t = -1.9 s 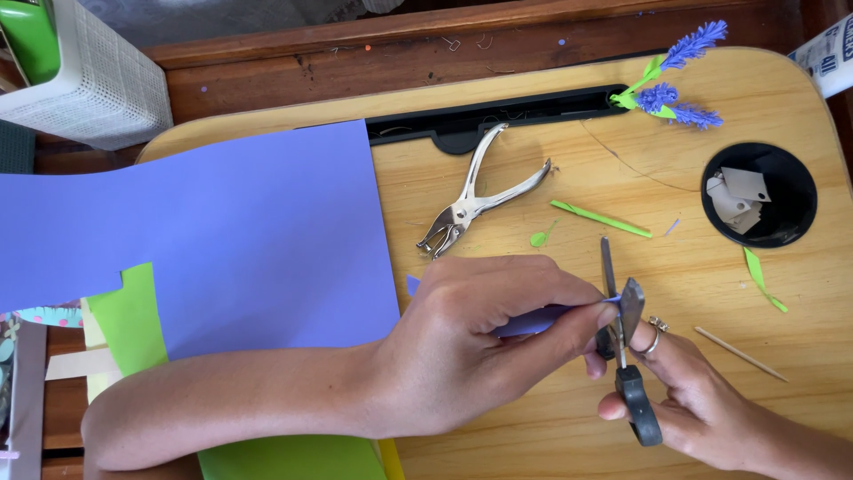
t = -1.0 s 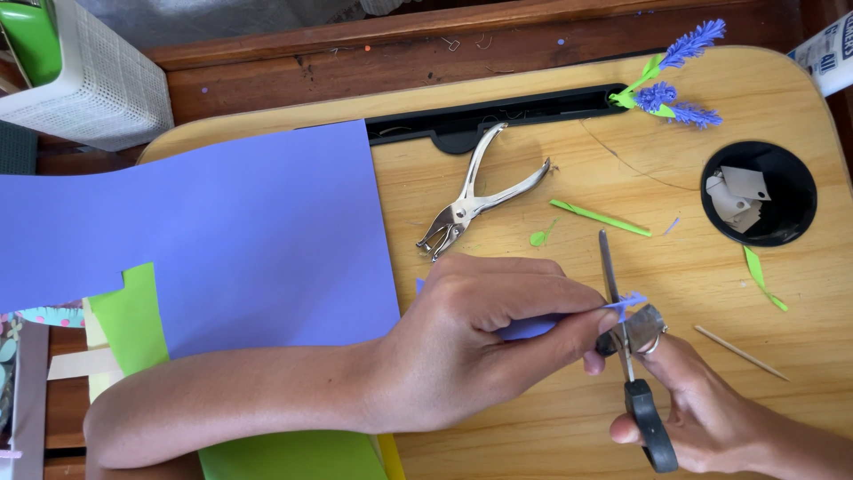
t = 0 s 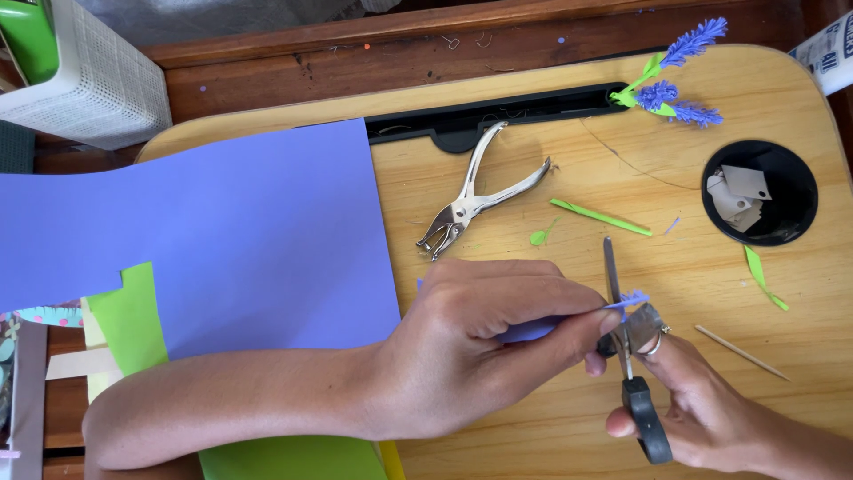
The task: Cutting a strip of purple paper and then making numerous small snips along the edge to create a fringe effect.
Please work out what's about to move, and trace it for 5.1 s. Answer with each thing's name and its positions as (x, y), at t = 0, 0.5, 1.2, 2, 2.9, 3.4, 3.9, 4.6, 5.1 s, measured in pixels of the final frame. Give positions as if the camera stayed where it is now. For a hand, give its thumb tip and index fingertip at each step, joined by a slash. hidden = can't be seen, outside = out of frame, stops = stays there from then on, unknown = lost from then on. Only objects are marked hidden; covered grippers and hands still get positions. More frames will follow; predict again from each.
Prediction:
left hand: (605, 319)/(614, 330) (604, 317)/(619, 317) (606, 315)/(607, 346) (606, 312)/(611, 333) (609, 316)/(614, 337) (607, 310)/(612, 336) (608, 314)/(613, 335) (611, 320)/(617, 332) (611, 320)/(615, 341)
right hand: (611, 422)/(583, 335) (599, 406)/(582, 333) (611, 421)/(587, 335) (608, 424)/(586, 353) (615, 422)/(592, 359) (605, 409)/(591, 353) (622, 432)/(587, 354) (604, 406)/(593, 347) (617, 426)/(593, 335)

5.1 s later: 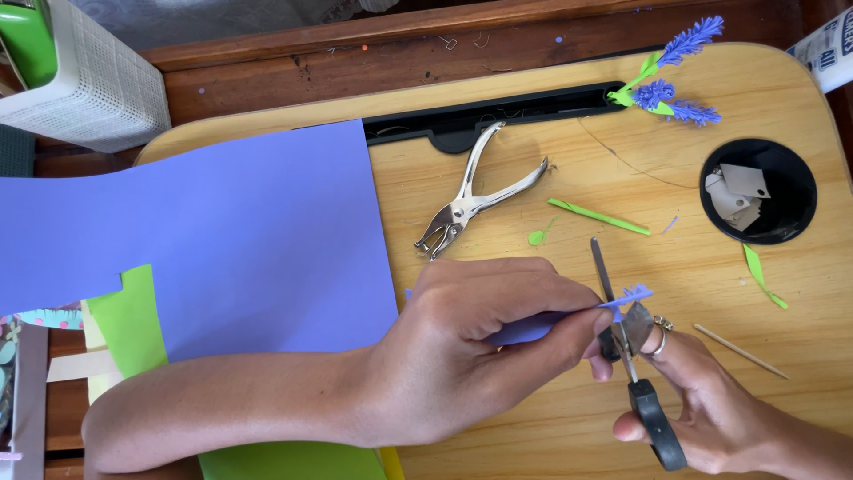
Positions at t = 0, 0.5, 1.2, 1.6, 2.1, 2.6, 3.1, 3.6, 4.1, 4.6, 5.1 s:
right hand: (616, 427)/(592, 336) (602, 409)/(587, 341) (596, 406)/(584, 345) (616, 427)/(587, 334) (620, 428)/(586, 330) (603, 412)/(590, 347) (613, 427)/(588, 331) (600, 411)/(588, 338) (600, 412)/(589, 326) (599, 419)/(593, 324) (605, 407)/(588, 346)

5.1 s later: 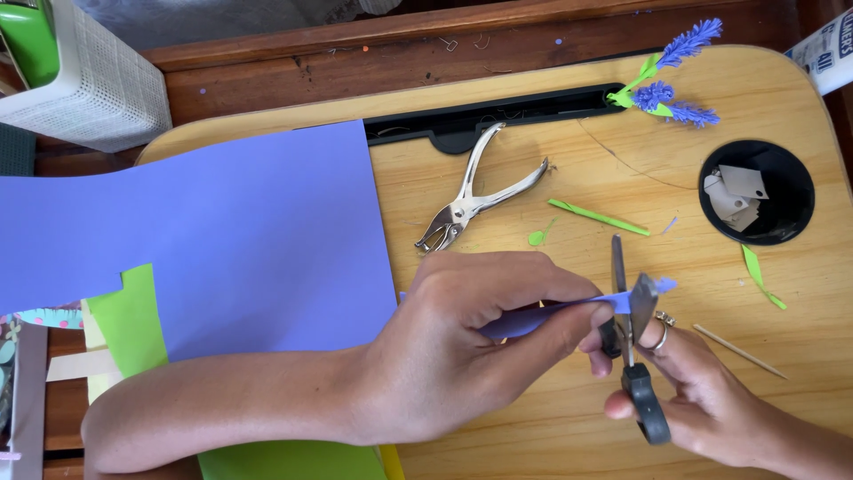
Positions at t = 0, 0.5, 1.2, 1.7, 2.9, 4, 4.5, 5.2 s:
left hand: (606, 313)/(611, 334) (601, 311)/(606, 349) stops
right hand: (605, 406)/(589, 346) (611, 419)/(590, 331) (608, 421)/(587, 349) (619, 429)/(589, 324) (597, 407)/(590, 342) (613, 428)/(582, 345) (596, 404)/(583, 343) (597, 405)/(589, 343)

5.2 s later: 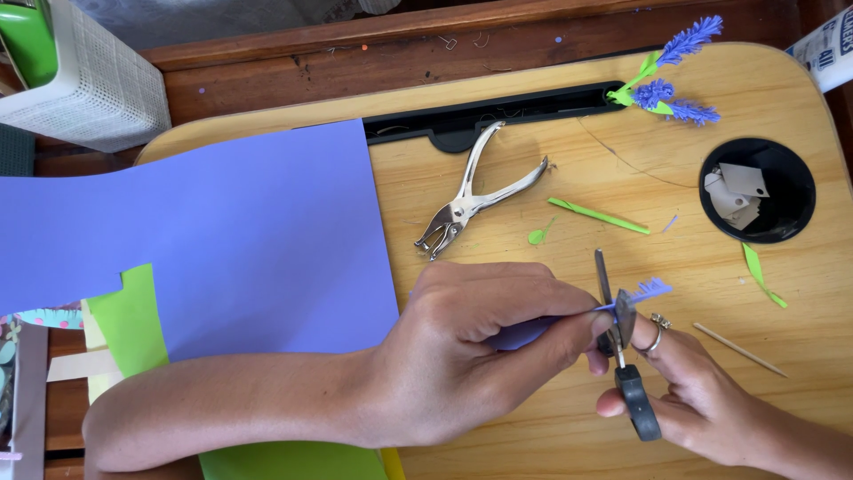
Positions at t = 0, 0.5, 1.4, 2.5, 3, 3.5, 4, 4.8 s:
right hand: (597, 404)/(589, 341) (621, 428)/(590, 340) (599, 405)/(597, 359) (616, 432)/(591, 335) (596, 405)/(592, 355) (615, 427)/(584, 351) (614, 427)/(589, 334) (608, 423)/(589, 359)

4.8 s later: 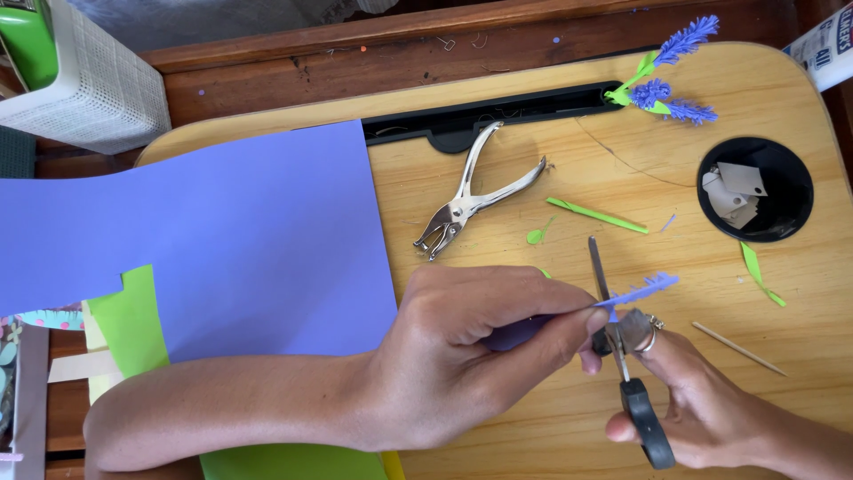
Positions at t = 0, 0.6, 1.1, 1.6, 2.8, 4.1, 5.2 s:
right hand: (607, 423)/(588, 359) (591, 401)/(585, 344) (595, 409)/(586, 341) (600, 406)/(595, 356) (596, 401)/(584, 341) (610, 422)/(589, 324) (602, 416)/(587, 323)

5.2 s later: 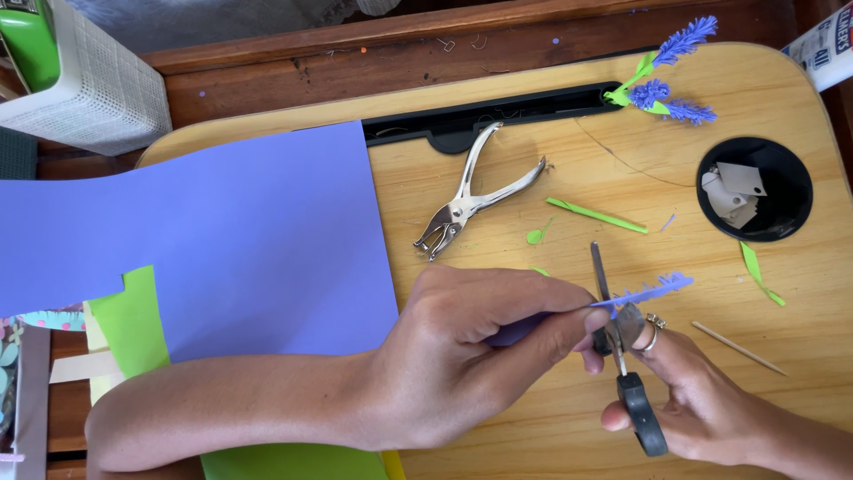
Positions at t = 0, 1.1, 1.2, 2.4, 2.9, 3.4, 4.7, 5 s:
right hand: (602, 416)/(587, 322) (612, 426)/(586, 331) (607, 417)/(587, 336) (602, 410)/(586, 339) (598, 408)/(591, 351) (609, 423)/(582, 349) (598, 407)/(584, 330) (597, 403)/(589, 342)

